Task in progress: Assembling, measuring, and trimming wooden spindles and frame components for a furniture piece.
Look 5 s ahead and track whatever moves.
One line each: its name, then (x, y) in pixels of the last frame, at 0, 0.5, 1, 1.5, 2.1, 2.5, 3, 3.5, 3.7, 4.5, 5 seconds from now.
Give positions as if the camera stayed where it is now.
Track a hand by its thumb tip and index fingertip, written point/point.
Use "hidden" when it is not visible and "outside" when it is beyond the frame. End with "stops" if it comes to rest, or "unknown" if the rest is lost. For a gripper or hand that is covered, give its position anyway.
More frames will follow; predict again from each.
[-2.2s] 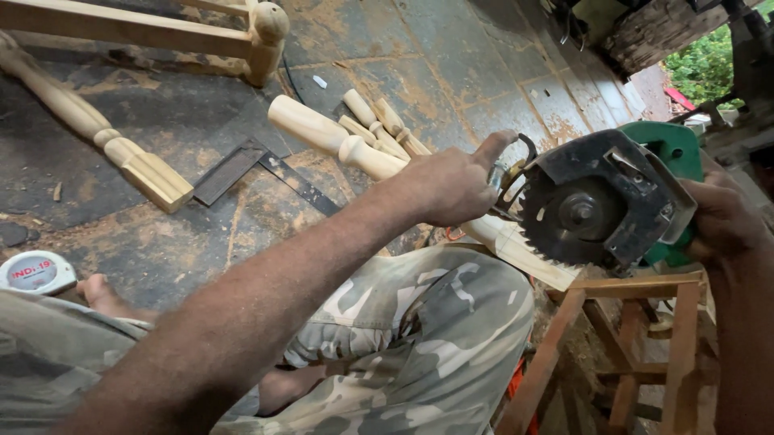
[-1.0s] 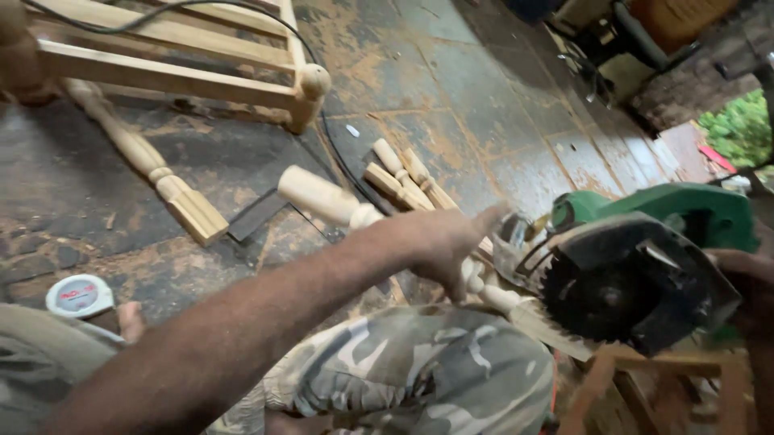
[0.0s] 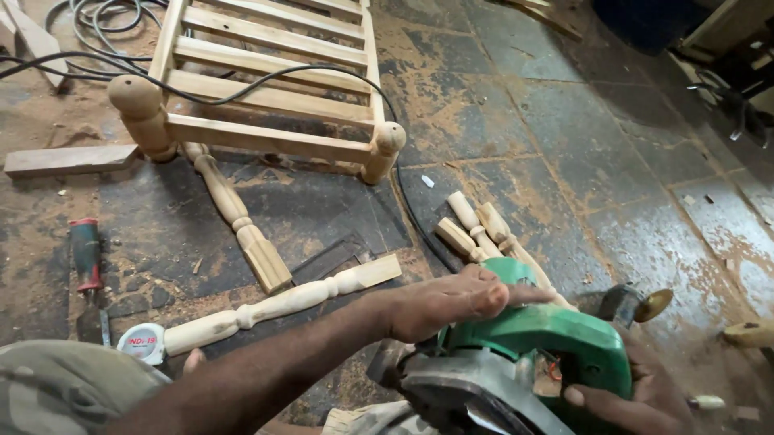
green circular saw: (514, 356) (511, 348) (487, 325) (475, 334) (483, 333) (487, 330) (484, 325) (498, 320) stops
pale thick wooden spindle: (284, 303) (284, 303) (304, 299) (283, 287) (300, 252) (305, 252) (265, 278) (250, 279) (255, 275) (266, 290) (266, 290)
slim turned wooden spindle: (235, 215) (235, 215) (235, 215) (235, 215) (235, 215) (235, 215) (235, 215) (235, 215) (286, 154) (248, 165) outside
black try square: (348, 248) (348, 248) (348, 248) (348, 248) (348, 248) (348, 248) (348, 248) (348, 248) (348, 248) (379, 254) (326, 217)
left hand: (496, 286)/(545, 292) (508, 335)/(507, 351) (331, 297)/(334, 262) (308, 306)/(325, 287) (319, 272)/(334, 258) (330, 268)/(347, 258) (303, 292)/(317, 271) (316, 308)/(317, 267) (315, 309)/(320, 268) (309, 204)/(306, 185) outside
right hand: (576, 393)/(574, 329) (549, 396)/(545, 331) (510, 324)/(522, 308) (517, 319)/(516, 322) (529, 327)/(524, 324) (536, 329)/(526, 328) (541, 324)/(534, 323) (448, 266)/(454, 264) (332, 217)/(350, 196) (403, 281)/(408, 277) (344, 241)/(351, 234)

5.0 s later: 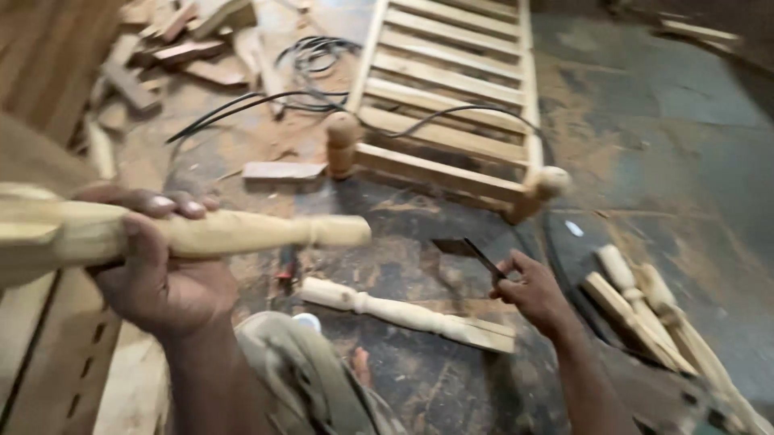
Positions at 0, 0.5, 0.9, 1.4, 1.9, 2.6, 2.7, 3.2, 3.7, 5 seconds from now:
green circular saw: (653, 396) (653, 396) (653, 396) (653, 396) (653, 396) (661, 412) (658, 412) (698, 398) (601, 398) (630, 392)
pale thick wooden spindle: (405, 314) (405, 314) (405, 314) (409, 275) (465, 299) (459, 306) (460, 305) (460, 303) (445, 296) (446, 275)
slim turned wooden spindle: (181, 232) (167, 210) (455, 263) (547, 335) (528, 303) stops
black try square: (472, 251) (254, 208) (261, 211) stops
left hand: (143, 216)/(112, 192) (156, 224)/(126, 194) (457, 238)/(459, 238) (435, 299)/(445, 284) (484, 317)/(499, 303) (485, 320)/(495, 309) (489, 323)/(496, 311) (496, 324)/(498, 317) (500, 327)/(498, 312) (486, 314)/(487, 305)
right hand: (496, 281)/(503, 275) (325, 246)/(331, 215) (489, 385)/(506, 347) (524, 408)/(543, 396) (620, 393)/(626, 393) (743, 427)/(729, 427) (739, 426)/(724, 422) (767, 405)/(735, 387) (692, 396)/(652, 405) (685, 423)/(640, 424)

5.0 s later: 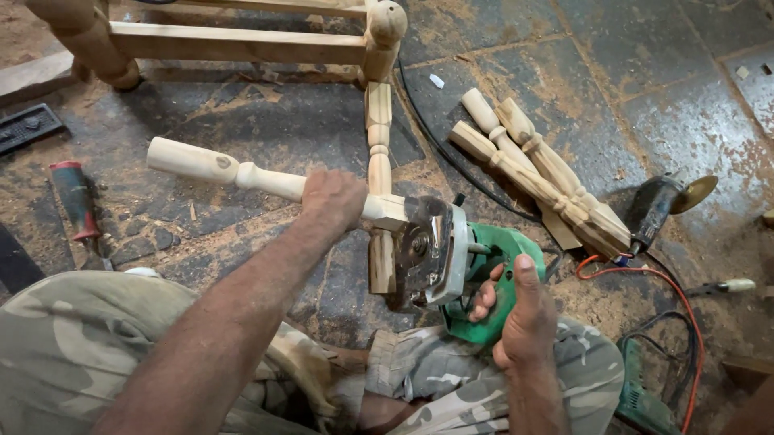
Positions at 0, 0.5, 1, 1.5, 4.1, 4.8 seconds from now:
green circular saw: (466, 266) (491, 230) (468, 214) (481, 218) stops
pale thick wooden spindle: (281, 185) (240, 202) (272, 195) (302, 192) stops
blue and white plug on black cord: (622, 257) (622, 257) (622, 257) (622, 257) hidden (594, 243)
red and white socket on black cord: hidden hidden outside outside outside (740, 385)
left hand: (349, 213)/(349, 202) (327, 211)/(334, 187) (326, 217)/(324, 175) (624, 323)/(670, 267) unknown
right hand: (530, 260)/(496, 272) (548, 221)/(540, 224) (536, 210)/(516, 225) outside outside outside

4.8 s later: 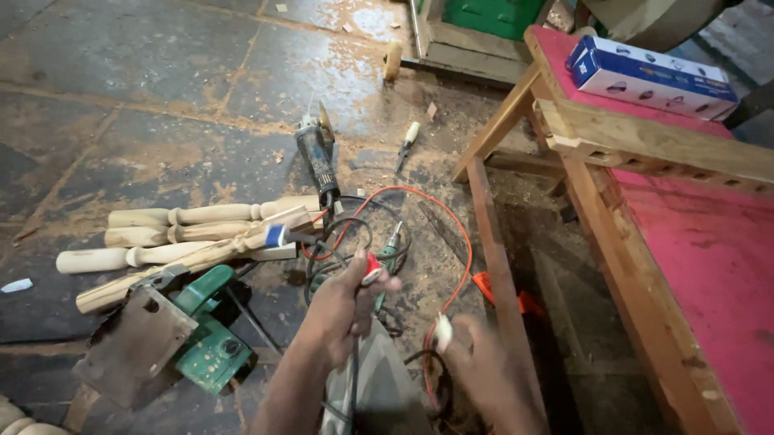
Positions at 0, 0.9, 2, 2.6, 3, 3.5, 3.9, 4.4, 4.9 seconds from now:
green circular saw: (167, 336) (167, 336) (167, 336) (167, 336) (167, 336) (167, 336) (199, 328) (97, 408) outside
blue and white plug on black cord: (278, 234) (350, 239) (356, 301) (358, 299) (414, 203) (529, 297) hidden hidden hidden
red and white socket on black cord: (369, 268) (380, 301) (386, 293) (381, 293) (434, 213) (524, 278) hidden hidden hidden
white plug on orange cord: (443, 332) (465, 290) (465, 290) (465, 290) (465, 290) (465, 290) hidden hidden hidden
left hand: (360, 258)/(382, 284) (327, 269)/(348, 247) (351, 305)/(349, 300) (352, 302)/(338, 304) (334, 298)/(302, 246) outside outside outside outside
right hand: (444, 344)/(455, 314) (377, 319)/(365, 314) (389, 301)/(376, 284) (380, 302)/(373, 284) (432, 222)/(436, 214) (243, 301)/(261, 317) (231, 250)/(234, 257) (104, 305)/(120, 297) (134, 434)/outside

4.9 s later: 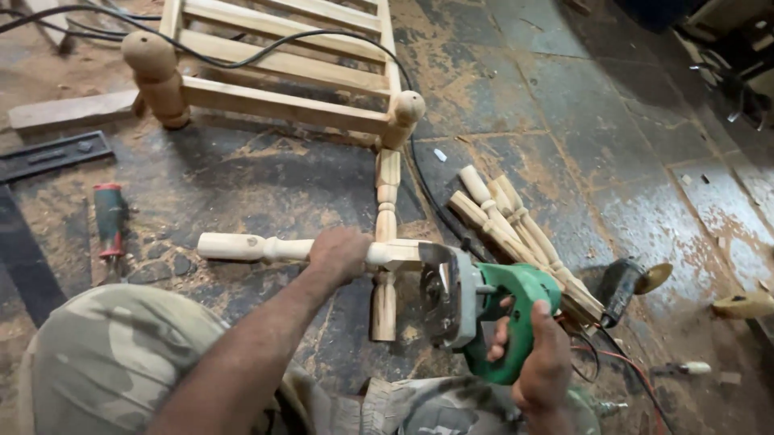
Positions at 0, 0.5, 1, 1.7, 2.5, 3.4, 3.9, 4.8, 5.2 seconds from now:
green circular saw: (486, 308) (457, 306) (460, 305) (457, 294) (456, 293) (455, 290) (454, 288) (453, 280) (454, 278)
pale thick wooden spindle: (314, 251) (303, 228) (305, 228) (301, 227) stops
left hand: (364, 266)/(365, 256) (355, 253)/(355, 246) stops
right hand: (545, 302)/(508, 304) (530, 309)/(494, 315) (519, 307)/(486, 309) (519, 300)/(486, 303) (517, 298)/(485, 301) (516, 294)/(484, 300) (514, 291)/(485, 299) (511, 281)/(483, 290) (511, 278)/(483, 287)

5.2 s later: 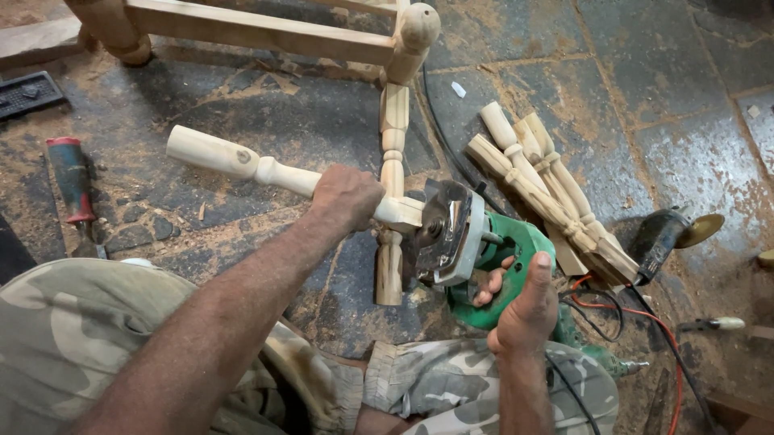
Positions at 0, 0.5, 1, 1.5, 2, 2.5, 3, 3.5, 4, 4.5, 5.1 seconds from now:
green circular saw: (478, 251) (483, 244) (481, 229) (480, 209) (501, 241) (523, 254) stops
pale thick wooden spindle: (296, 180) (298, 179) (298, 179) (301, 179) (272, 223) (273, 229) (287, 225) (310, 216) (339, 221) (353, 224) (375, 182)
left hand: (358, 216)/(362, 203) (359, 214)/(361, 200) (360, 217)/(363, 205) (357, 218)/(359, 203) (324, 247)/(324, 236) (327, 260)/(332, 248) (356, 254)/(360, 242) (371, 235)/(392, 217) (395, 241)/(418, 216) (390, 256)/(419, 203) (372, 208)/(414, 147)
right hand: (548, 258)/(510, 263) (550, 249)/(512, 256) (549, 230)/(509, 235) (543, 207)/(508, 213) (569, 242)/(551, 248) (541, 280)/(536, 275) (424, 270)/(432, 265) (448, 262)/(436, 259) (452, 265)/(453, 249) (425, 284)/(420, 284) (407, 306)/(410, 292)

